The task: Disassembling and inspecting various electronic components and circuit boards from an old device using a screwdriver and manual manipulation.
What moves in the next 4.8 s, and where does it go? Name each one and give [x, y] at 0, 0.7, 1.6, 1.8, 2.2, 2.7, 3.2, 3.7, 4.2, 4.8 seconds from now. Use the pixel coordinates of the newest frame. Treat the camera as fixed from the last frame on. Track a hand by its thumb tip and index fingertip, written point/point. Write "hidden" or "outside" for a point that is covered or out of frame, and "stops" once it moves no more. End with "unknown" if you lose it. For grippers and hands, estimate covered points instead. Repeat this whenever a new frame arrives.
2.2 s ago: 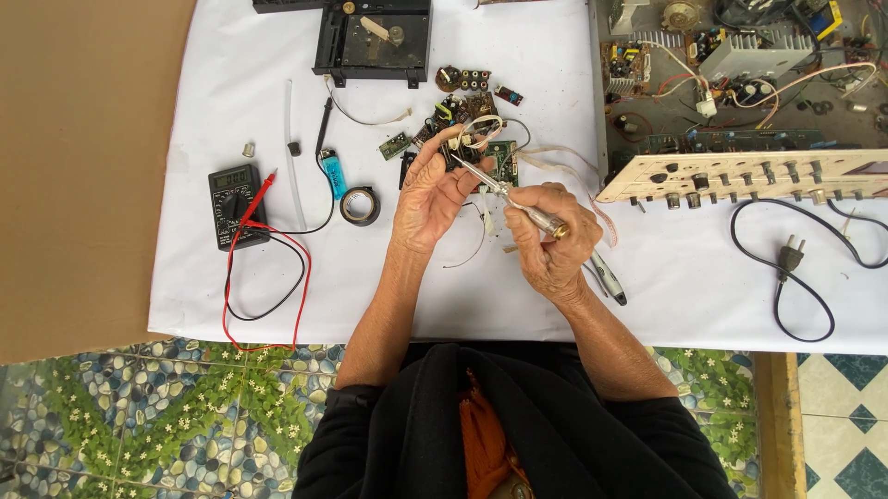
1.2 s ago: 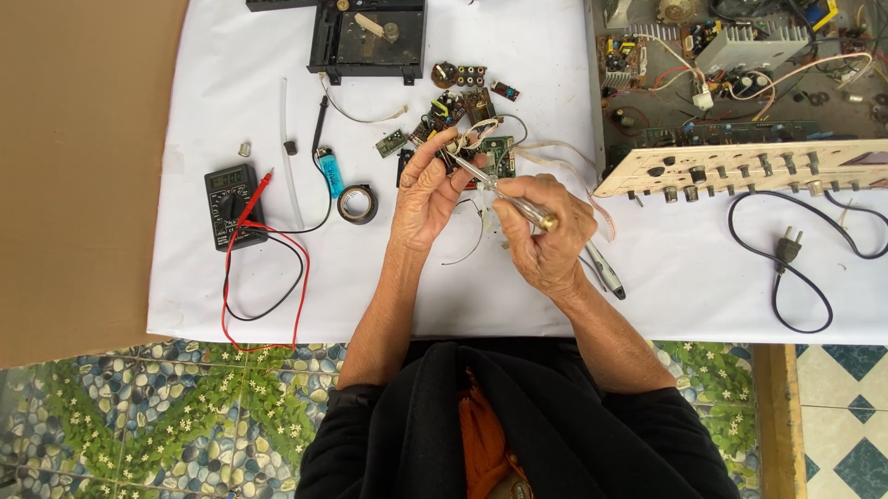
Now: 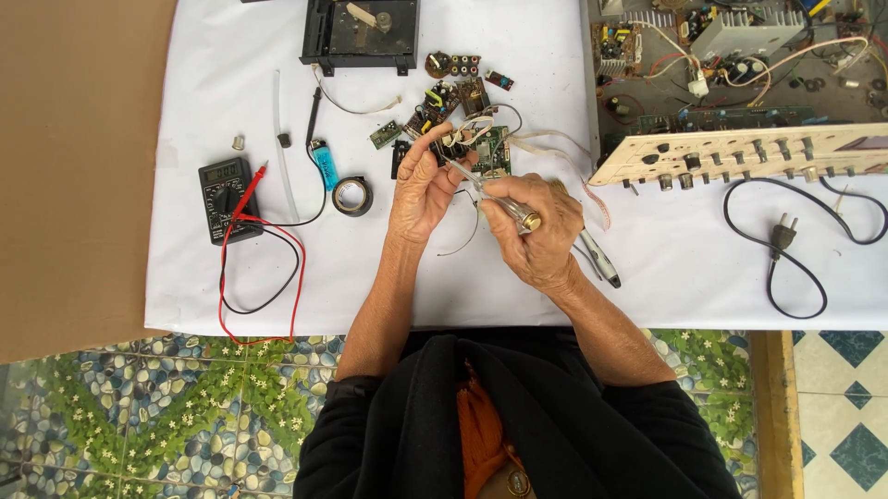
clear-handled tester screwdriver: [494, 194] [490, 184] [498, 184] [497, 184] [503, 179] [514, 177] [515, 189] [520, 197] [512, 194] [512, 196]
right hand: [486, 199]/[492, 191] [488, 183]/[496, 178] [497, 184]/[505, 180] [494, 181]/[502, 179] [497, 175]/[502, 173] [519, 181]/[524, 175] [515, 190]/[524, 188] [528, 202]/[534, 199] [509, 196]/[520, 193] [515, 199]/[523, 197]

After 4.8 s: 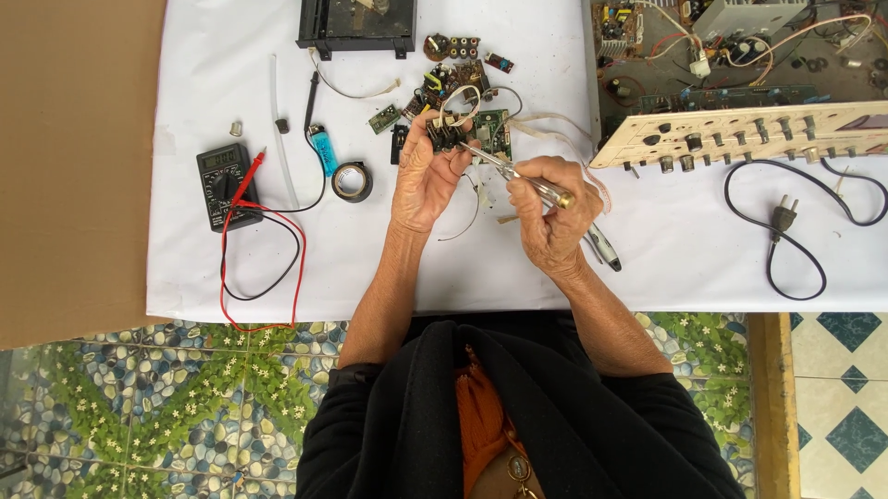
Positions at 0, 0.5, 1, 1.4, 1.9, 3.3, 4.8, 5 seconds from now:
clear-handled tester screwdriver: [515, 173] [506, 177] [557, 128] [551, 70] [570, 54] [571, 71] stops
green RCA jack board with white cable: [445, 136] [448, 135] [451, 129] [448, 130] [434, 125] [470, 125] [469, 151] [466, 153]
left hand: [424, 140]/[441, 114] [426, 138]/[439, 117] [448, 138]/[438, 110] [458, 141]/[425, 109] [447, 135]/[421, 108] [437, 145]/[427, 117] [468, 170]/[466, 128] [462, 170]/[460, 128]
right hand: [517, 178]/[526, 175] [503, 179]/[513, 174] [550, 139]/[549, 127] [543, 104]/[538, 81] [552, 109]/[557, 63] [483, 118]/[479, 104] [484, 156]/[476, 155] [486, 158]/[478, 151]

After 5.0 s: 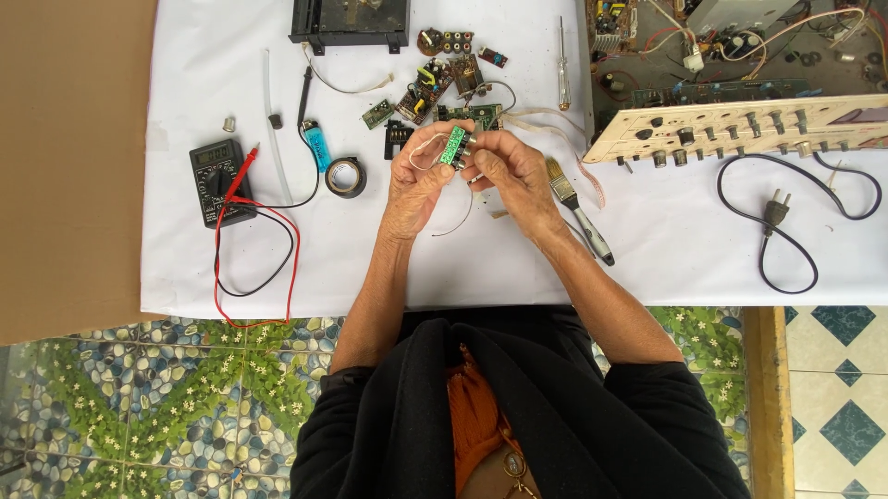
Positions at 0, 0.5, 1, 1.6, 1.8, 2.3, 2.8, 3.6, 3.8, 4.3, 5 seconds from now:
green RCA jack board with white cable: [458, 147] [454, 150] [445, 152] [394, 119] [385, 114] [391, 121] [408, 124] [429, 142] [430, 144] [437, 148] [440, 148]
small brown board with blue knob: [494, 57] [494, 57] [494, 57] [494, 57] [494, 57] [489, 50] [448, 81] [457, 115] [446, 123] [452, 124] [454, 127]
left hand: [454, 164]/[452, 122] [447, 160]/[449, 125] [430, 164]/[450, 130] [376, 123]/[400, 104] [365, 123]/[384, 103] [372, 127]/[400, 108] [387, 132]/[416, 107] [406, 150]/[433, 120] [407, 151]/[432, 122] [416, 149]/[441, 127] [414, 148]/[443, 131]
right hand: [479, 151]/[471, 144] [483, 154]/[458, 131] [524, 136]/[514, 105] [531, 22]/[522, 37] [499, 7]/[495, 7] [496, 60]/[507, 46] [463, 90]/[449, 89] [457, 127]/[465, 103] [452, 133]/[456, 114] stops

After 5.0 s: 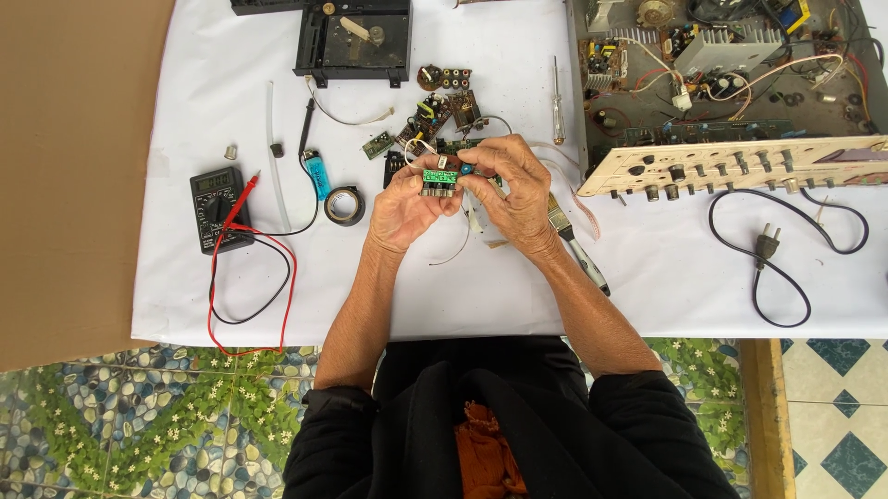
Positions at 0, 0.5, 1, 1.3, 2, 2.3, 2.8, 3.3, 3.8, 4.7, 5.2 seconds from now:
green RCA jack board with white cable: [440, 182] [444, 181] [446, 179] [447, 179] [397, 176] [434, 112] [503, 72] [502, 76] stops
small brown board with blue knob: [455, 165] [471, 159] [475, 159] [479, 157] [486, 150] [538, 131] [544, 135] [528, 143] [508, 180] [494, 219] [489, 211]
left hand: [414, 180]/[442, 164] [419, 178]/[449, 163] [427, 175]/[454, 161] [430, 183]/[449, 163] [381, 177]/[389, 167] [428, 106]/[420, 102] [513, 76]/[496, 80] [513, 73]/[515, 90] [485, 170]/[497, 168] [483, 212]/[490, 196] [477, 203]/[487, 197]
right hand: [458, 171]/[461, 150] [474, 164]/[473, 143] [483, 159]/[480, 139] [488, 158]/[487, 140] [498, 150]/[495, 134] [552, 136]/[560, 116] [552, 138]/[554, 118] [534, 142]/[525, 122] [514, 171]/[501, 147] [500, 204]/[499, 185] [490, 229]/[495, 196]

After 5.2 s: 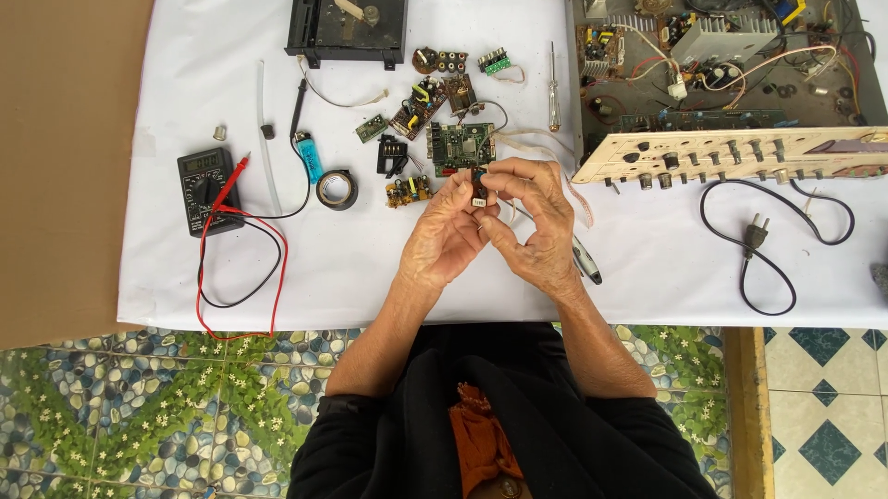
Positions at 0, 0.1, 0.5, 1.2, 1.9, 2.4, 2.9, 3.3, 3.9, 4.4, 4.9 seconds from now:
small brown board with blue knob: [480, 187] [480, 187] [485, 193] [487, 199] [519, 237] [621, 173] [630, 154] [558, 133] [536, 153] [528, 169] [519, 188]
left hand: [469, 184]/[479, 179] [469, 184]/[479, 178] [470, 191]/[482, 177] [476, 202]/[494, 181] [492, 234]/[530, 227] [561, 274]/[598, 280] [581, 323]/[611, 328] [408, 149]/[407, 133] [396, 137]/[385, 129] [401, 136]/[388, 124] [408, 130]/[398, 108]
right hand: [481, 209]/[486, 175] [478, 206]/[482, 177] [486, 198]/[483, 181] [494, 204]/[493, 182] [517, 244]/[517, 226] [624, 189]/[624, 164] [614, 159]/[656, 142] [560, 137]/[569, 121] [533, 159]/[545, 142] [524, 173]/[535, 157] [517, 196]/[530, 176]

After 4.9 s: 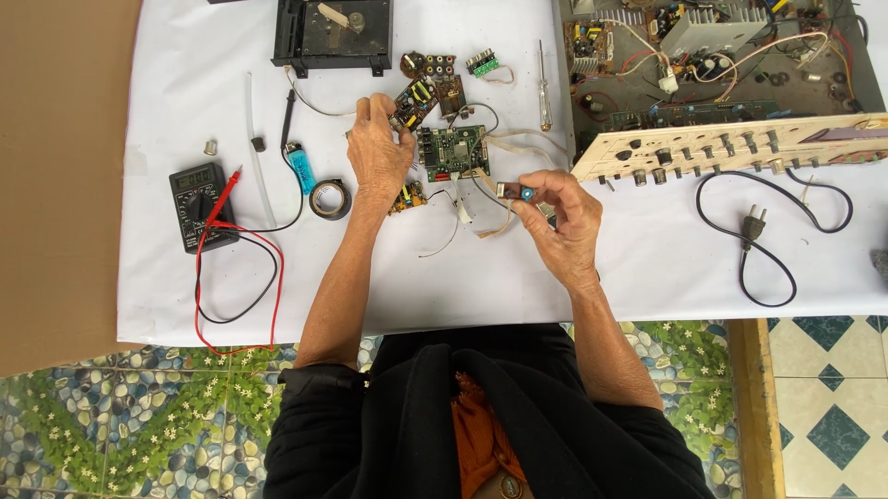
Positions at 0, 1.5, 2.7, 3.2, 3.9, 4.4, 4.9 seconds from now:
small brown board with blue knob: [515, 191] [564, 201] [718, 216] [697, 204] [519, 182] [479, 167] [478, 175]
left hand: [401, 135]/[390, 115] [398, 111]/[396, 98] [408, 124]/[396, 89] [408, 128]/[403, 97] [484, 191]/[487, 149] [486, 193]/[486, 143] [477, 186]/[482, 148]
right hand: [513, 199]/[525, 179] [552, 211]/[578, 190] [712, 226]/[740, 214] [692, 214]/[719, 200] [516, 189]/[533, 168] [472, 177]/[488, 152] [474, 182]/[488, 159]

